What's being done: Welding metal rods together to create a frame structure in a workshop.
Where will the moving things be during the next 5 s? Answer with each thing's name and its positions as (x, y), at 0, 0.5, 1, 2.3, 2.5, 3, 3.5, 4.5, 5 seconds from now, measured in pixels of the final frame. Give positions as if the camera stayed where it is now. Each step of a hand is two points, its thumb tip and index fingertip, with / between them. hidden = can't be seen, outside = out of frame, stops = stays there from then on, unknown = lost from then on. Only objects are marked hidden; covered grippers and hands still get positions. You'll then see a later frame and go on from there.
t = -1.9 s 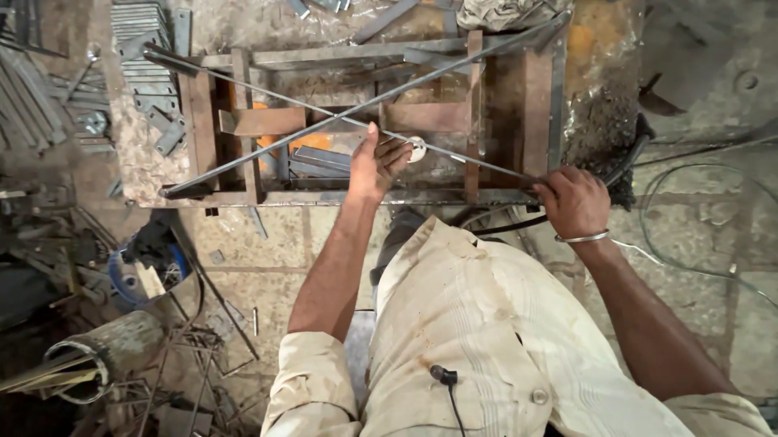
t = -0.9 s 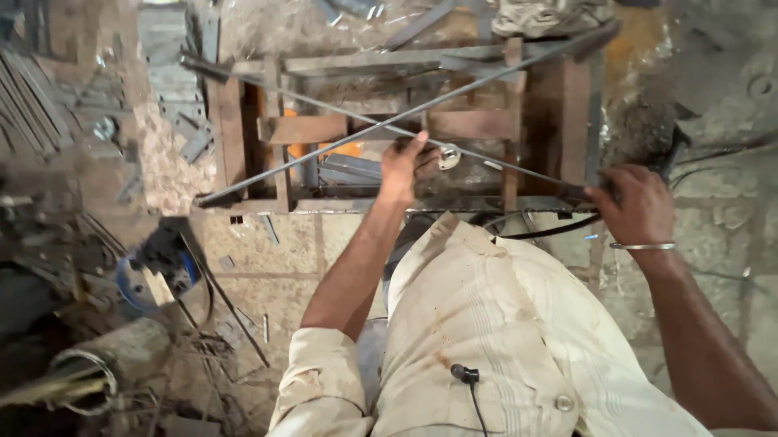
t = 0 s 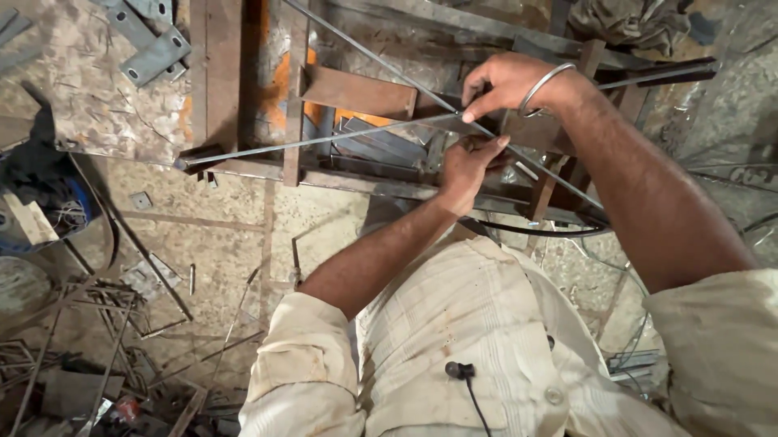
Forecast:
crossed steel rod frame: (457, 114) (457, 114) (460, 113) (429, 94) (426, 92) (424, 90) (429, 87) (424, 75) (430, 76)
left hand: (502, 138)/(498, 143) (503, 137)/(501, 141) (504, 138)/(503, 140) (468, 124)/(468, 129) (469, 121)/(468, 125) (467, 116)/(466, 123) (469, 112)/(469, 117) (473, 100)/(474, 109) (477, 102)/(480, 110)
right hand: (469, 122)/(467, 107) (466, 121)/(469, 112) (467, 121)/(471, 108) (558, 177)/(565, 180) (559, 179)/(567, 179) (576, 189)/(585, 189) (543, 158)/(557, 152) (476, 94)/(474, 75) (512, 118)/(512, 95)

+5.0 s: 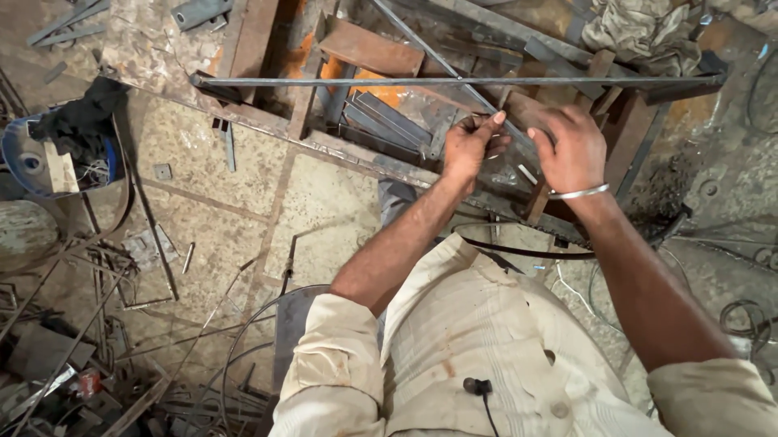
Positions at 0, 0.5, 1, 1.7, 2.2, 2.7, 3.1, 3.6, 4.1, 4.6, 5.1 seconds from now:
crossed steel rod frame: (461, 81) (466, 80) (471, 72) (463, 83) (456, 82) (461, 66) (458, 57) stops
left hand: (499, 115)/(499, 124) (504, 117)/(502, 124) (506, 110)/(505, 121) (496, 114)/(496, 120) (482, 117)/(485, 121) (480, 110)/(484, 112) (466, 104)/(480, 99) (467, 106)/(482, 102) (462, 104)/(472, 95) (470, 107)/(477, 99) (471, 104)/(478, 102)
right hand: (531, 134)/(535, 113) (506, 96)/(522, 71) (477, 79)/(482, 65) (463, 67)/(468, 68) (422, 118)/(458, 60) (419, 123)/(449, 45) (415, 118)/(445, 40) (410, 117)/(442, 40) (413, 117)/(440, 44) (425, 117)/(448, 45) (417, 114)/(436, 42)

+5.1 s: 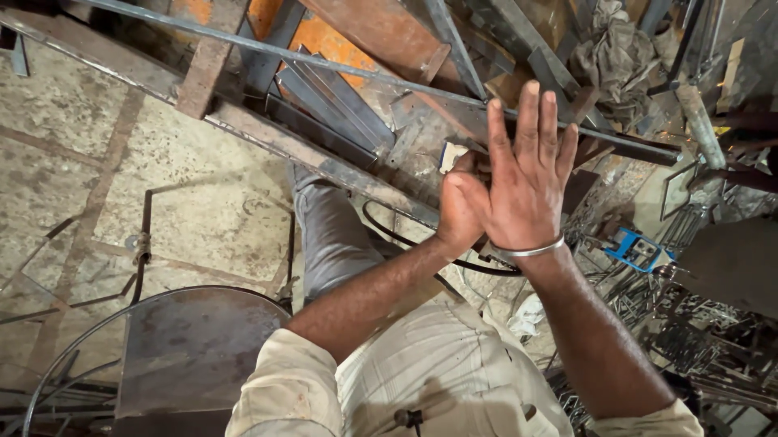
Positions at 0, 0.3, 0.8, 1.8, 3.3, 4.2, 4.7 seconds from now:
left hand: (495, 170)/(499, 167) (503, 173)/(501, 168) (510, 170)/(503, 174) stops
right hand: (448, 178)/(498, 102) (455, 186)/(501, 110) (496, 111)/(507, 87) (488, 124)/(494, 103) (494, 132)/(498, 105) (500, 124)/(507, 93) (501, 100)/(509, 65)

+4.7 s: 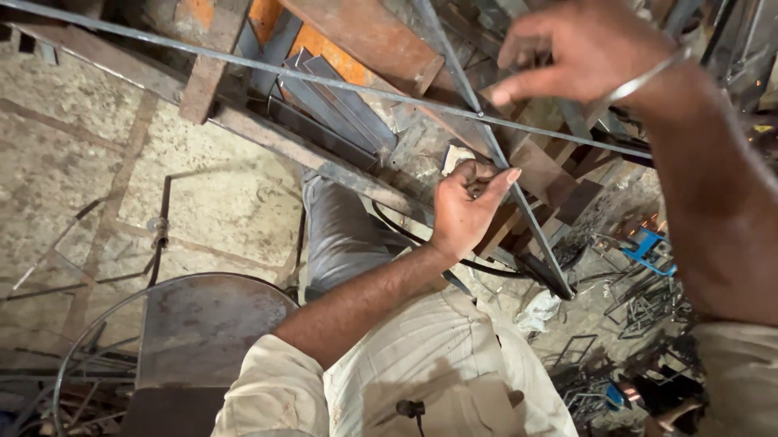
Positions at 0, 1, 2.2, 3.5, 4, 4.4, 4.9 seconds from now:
crossed steel rod frame: (480, 115) (477, 130) (475, 137) (474, 136) (471, 134) (469, 123) (480, 116)
black welding torch: hidden hidden hidden (560, 252) (571, 260) (565, 261) (547, 264)
left hand: (513, 174)/(502, 182) (506, 188)/(498, 193) (505, 194)/(497, 200) (490, 181)/(480, 188) (498, 180)/(492, 188) (497, 173)/(489, 178) (504, 172)/(494, 184)
right hand: (499, 105)/(511, 67) (489, 149)/(499, 128) (483, 148)/(496, 127) (588, 264)/(583, 264) (586, 250)/(584, 252) unknown

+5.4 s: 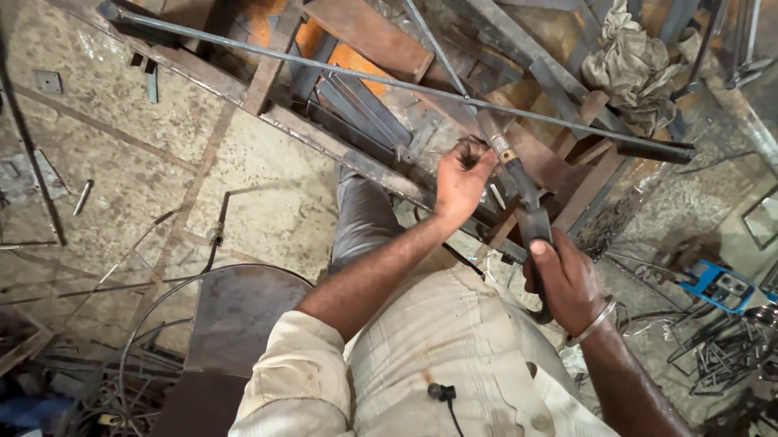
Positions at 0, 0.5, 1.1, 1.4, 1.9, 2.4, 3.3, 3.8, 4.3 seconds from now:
black welding torch: (528, 204) (522, 200) (521, 200) (523, 198) (525, 204) (525, 203) (524, 202) (527, 200) (549, 200)
right hand: (537, 241)/(530, 245) (533, 236)/(525, 235) (531, 235)/(523, 237) (531, 237)/(524, 231) (537, 237)/(525, 228) (535, 237)/(526, 244) (530, 236)/(516, 221) (537, 234)/(523, 231) (552, 236)/(534, 232)

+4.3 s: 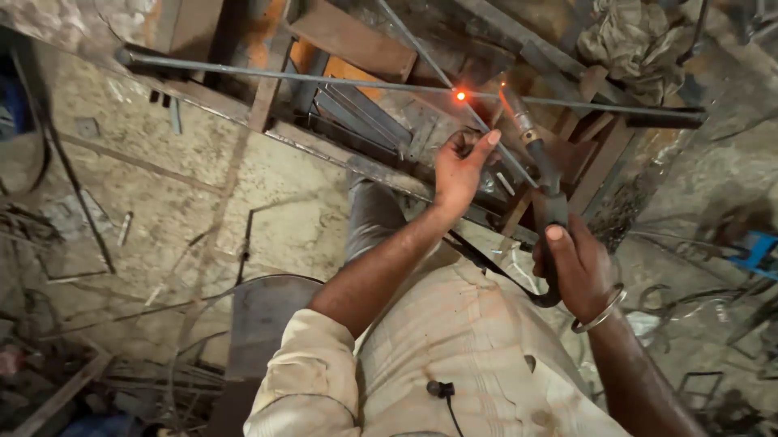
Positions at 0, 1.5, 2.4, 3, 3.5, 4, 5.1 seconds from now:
crossed steel rod frame: (458, 93) (437, 82) (573, 119) stops
black welding torch: (551, 188) (582, 237) (533, 235) (549, 219) (552, 218) (555, 215) (554, 228)
left hand: (493, 136)/(490, 144) (481, 121)/(476, 130) (578, 238)/(562, 206) (581, 250)/(548, 210) (585, 250)/(545, 212) (593, 252)/(551, 218) (554, 259)/(548, 233)
right hand: (555, 226)/(540, 223) (570, 270)/(550, 260) (520, 254)/(510, 242) (537, 241)/(526, 228) (541, 241)/(528, 227) (546, 239)/(526, 225) (541, 247)/(532, 228)

